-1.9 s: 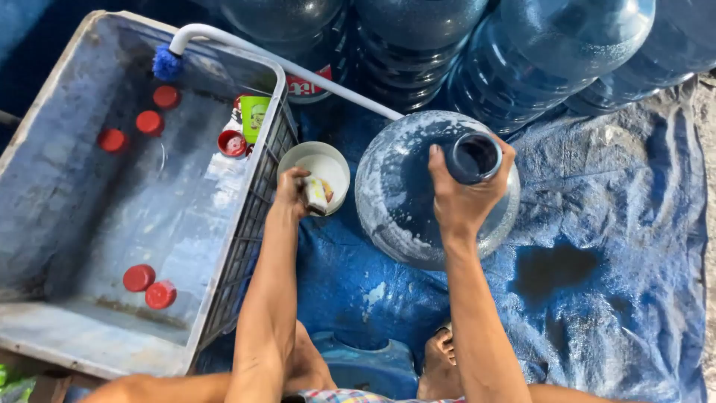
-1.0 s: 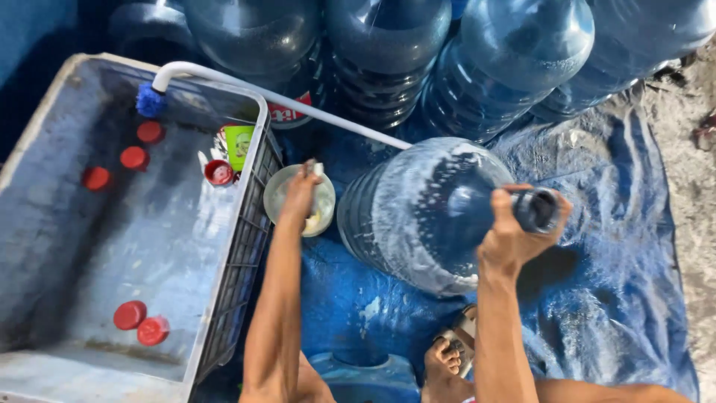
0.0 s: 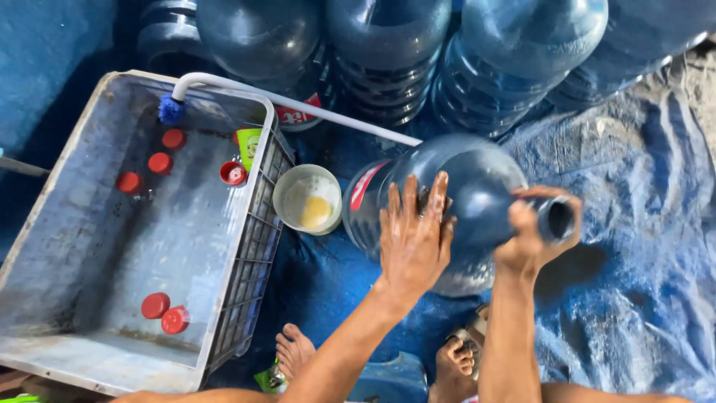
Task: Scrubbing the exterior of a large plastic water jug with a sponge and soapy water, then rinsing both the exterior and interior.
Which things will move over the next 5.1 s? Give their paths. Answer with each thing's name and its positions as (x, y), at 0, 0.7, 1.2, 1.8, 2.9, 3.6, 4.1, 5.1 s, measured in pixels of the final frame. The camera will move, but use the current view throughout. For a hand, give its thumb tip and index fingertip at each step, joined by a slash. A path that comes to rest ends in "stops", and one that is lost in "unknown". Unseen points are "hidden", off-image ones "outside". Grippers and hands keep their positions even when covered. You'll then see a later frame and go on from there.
large blue plastic water jug: (445, 213) (432, 213) (438, 214) (449, 200) (461, 177) (445, 193) (445, 194) (475, 187)
soapy scrubbing sponge: (425, 204) (384, 137) (440, 128) (408, 166) (428, 235) (389, 160) (407, 143) (411, 210)
left hand: (450, 221)/(443, 175) (402, 149)/(381, 110) (454, 150)/(452, 109) (428, 177)/(406, 133) (448, 243)/(408, 214) (405, 170)/(377, 134) (421, 153)/(399, 110) (429, 220)/(398, 189)
right hand: (522, 212)/(538, 199) (420, 227)/(446, 201) (464, 228)/(484, 204) (527, 189)/(542, 169) (564, 147)/(574, 140) (530, 186)/(543, 167) (528, 184)/(541, 166) (533, 185)/(569, 156)

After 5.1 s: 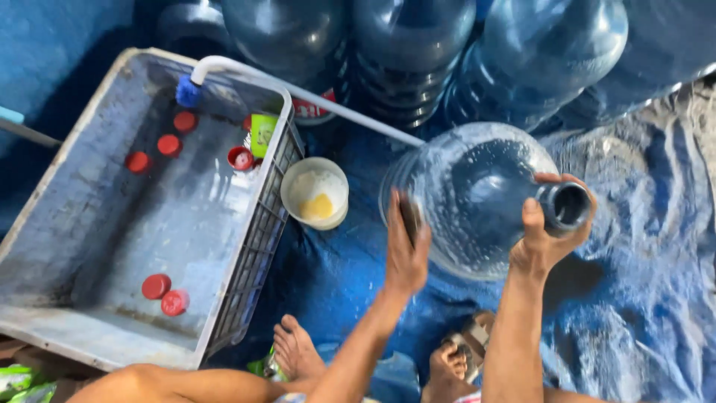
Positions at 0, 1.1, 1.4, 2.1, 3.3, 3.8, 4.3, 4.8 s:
large blue plastic water jug: (475, 200) (469, 218) (469, 210) (461, 205) (446, 199) (454, 201) (450, 208) (460, 196)
soapy scrubbing sponge: (409, 217) (418, 250) (407, 163) (424, 228) (400, 145) (394, 152) (390, 182) (409, 198)
left hand: (426, 228)/(398, 195) (435, 261)/(410, 221) (416, 175)/(400, 140) (445, 233)/(422, 193) (413, 151)/(388, 114) (406, 157)/(386, 122) (389, 179)/(374, 150) (420, 207)/(400, 172)
right hand: (532, 203)/(567, 179) (561, 195)/(587, 194) (544, 207)/(566, 186) (542, 206)/(562, 184) (483, 185)/(507, 175) (506, 196)/(530, 182) (516, 216)/(541, 192) (564, 196)/(591, 182)

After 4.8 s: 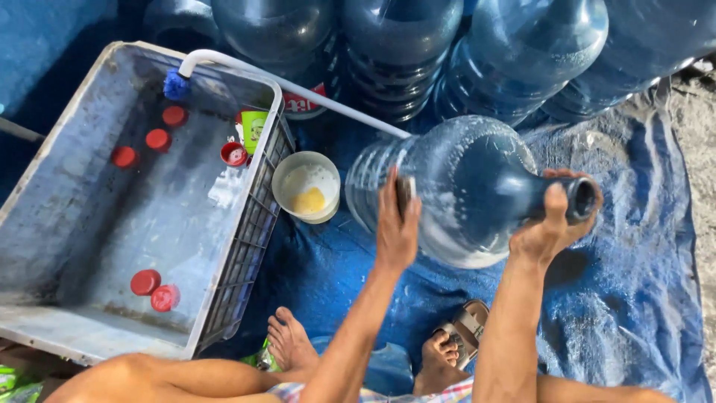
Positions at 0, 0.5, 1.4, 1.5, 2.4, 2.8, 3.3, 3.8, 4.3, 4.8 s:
large blue plastic water jug: (455, 191) (446, 216) (451, 202) (454, 200) (444, 209) (426, 225) (422, 211) (442, 210) (430, 197) (431, 192)
soapy scrubbing sponge: (405, 194) (403, 158) (396, 214) (415, 247) (413, 154) (410, 141) (428, 140) (434, 151) (394, 222) (403, 233)
left hand: (416, 202)/(397, 168) (413, 169)/(396, 132) (413, 224)/(392, 190) (430, 258)/(409, 226) (427, 169)/(404, 115) (420, 157)/(406, 120) (443, 154)/(431, 115) (442, 167)/(441, 126) (414, 229)/(405, 188) (426, 244)/(417, 209)
right hand: (556, 190)/(582, 177) (550, 208)/(562, 191) (554, 178)/(588, 170) (557, 171)/(584, 168) (531, 179)/(542, 164) (502, 208)/(518, 187) (497, 175)/(510, 157) (510, 180)/(534, 176) (423, 174)/(451, 163) (417, 173)/(435, 149)

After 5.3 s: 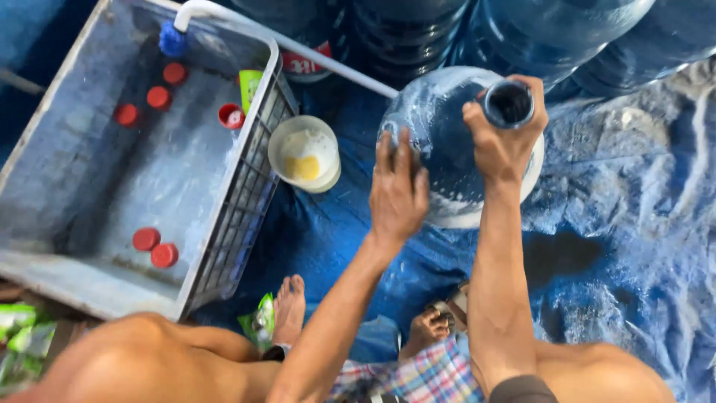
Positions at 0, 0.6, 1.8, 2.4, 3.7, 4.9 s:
large blue plastic water jug: (462, 146) (462, 157) (479, 168) (509, 174) (499, 200) (501, 213)
soapy scrubbing sponge: (405, 160) (413, 177) (365, 218) (326, 170) (317, 180) (325, 173)
left hand: (425, 169)/(407, 130) (427, 180)/(399, 154) (365, 206)/(357, 197) (337, 138)/(341, 166) (321, 188)/(312, 163) (341, 170)/(316, 160)
right hand: (464, 104)/(492, 88) (528, 130)/(547, 117) (518, 147)/(541, 125) (495, 160)/(526, 134) (650, 194)/(661, 164) (653, 224)/(668, 201)

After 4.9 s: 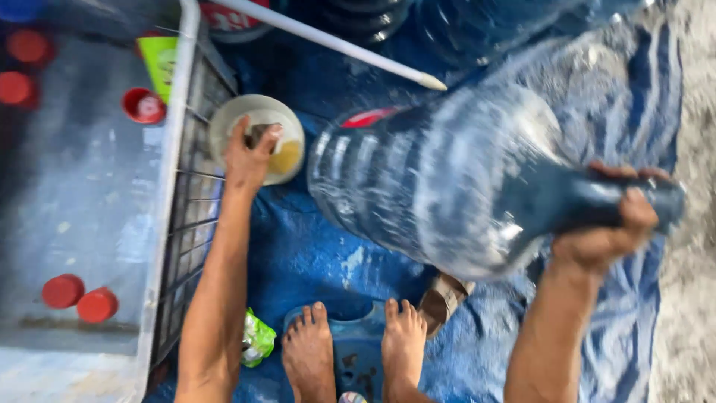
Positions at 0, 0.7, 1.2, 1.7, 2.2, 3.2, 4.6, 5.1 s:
large blue plastic water jug: (470, 185) (484, 191) (486, 189) (478, 179) (480, 175) (455, 161) (404, 174) (404, 174)
soapy scrubbing sponge: (260, 138) (328, 156) (350, 156) (401, 189) (368, 180) (323, 190) (301, 206) (295, 214)
brown two-strap sandal: (443, 300) (443, 300) (443, 300) (443, 300) (443, 300) (443, 300) (443, 300) (450, 330)
left hand: (279, 134)/(246, 120) (342, 147)/(321, 144) (373, 150)/(345, 129) (427, 204)/(391, 145) (390, 196)/(356, 146) (323, 185)/(319, 187) (292, 207)/(303, 197) (282, 215)/(292, 204)
right hand: (636, 201)/(651, 170) (636, 214)/(652, 187) (637, 208)/(647, 178) (626, 178)/(639, 149) (626, 177)/(649, 154) (572, 129)/(603, 102) (490, 233)/(516, 219) (450, 316)/(469, 313)

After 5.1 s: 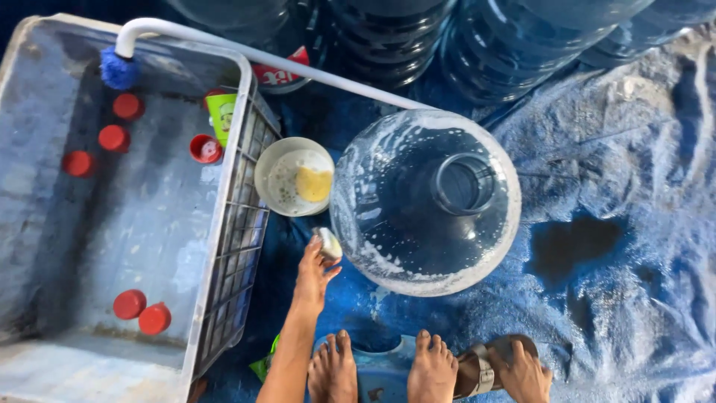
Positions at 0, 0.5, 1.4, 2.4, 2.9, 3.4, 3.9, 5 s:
large blue plastic water jug: (426, 201) (426, 201) (426, 201) (443, 229) (437, 222) (444, 211) (465, 216) (452, 201)
soapy scrubbing sponge: (328, 244) (317, 247) (313, 240) (410, 186) (399, 185) (408, 219) (411, 233) (388, 193)
brown two-strap sandal: (490, 366) outside (485, 401) stops
left hand: (316, 245)/(326, 235) (303, 247)/(317, 240) (290, 266)/(301, 205) (422, 214)/(411, 154) (412, 210)/(399, 147) (430, 234)/(417, 183) (437, 253)/(419, 203) (404, 210)/(386, 159)
right hand: (489, 351)/(511, 349) (422, 363)/(427, 343) (541, 262)/(566, 242) (454, 254)/(475, 225) (440, 253)/(466, 237) (453, 227)/(486, 225) (472, 271)/(515, 252) (446, 273)/(478, 231)

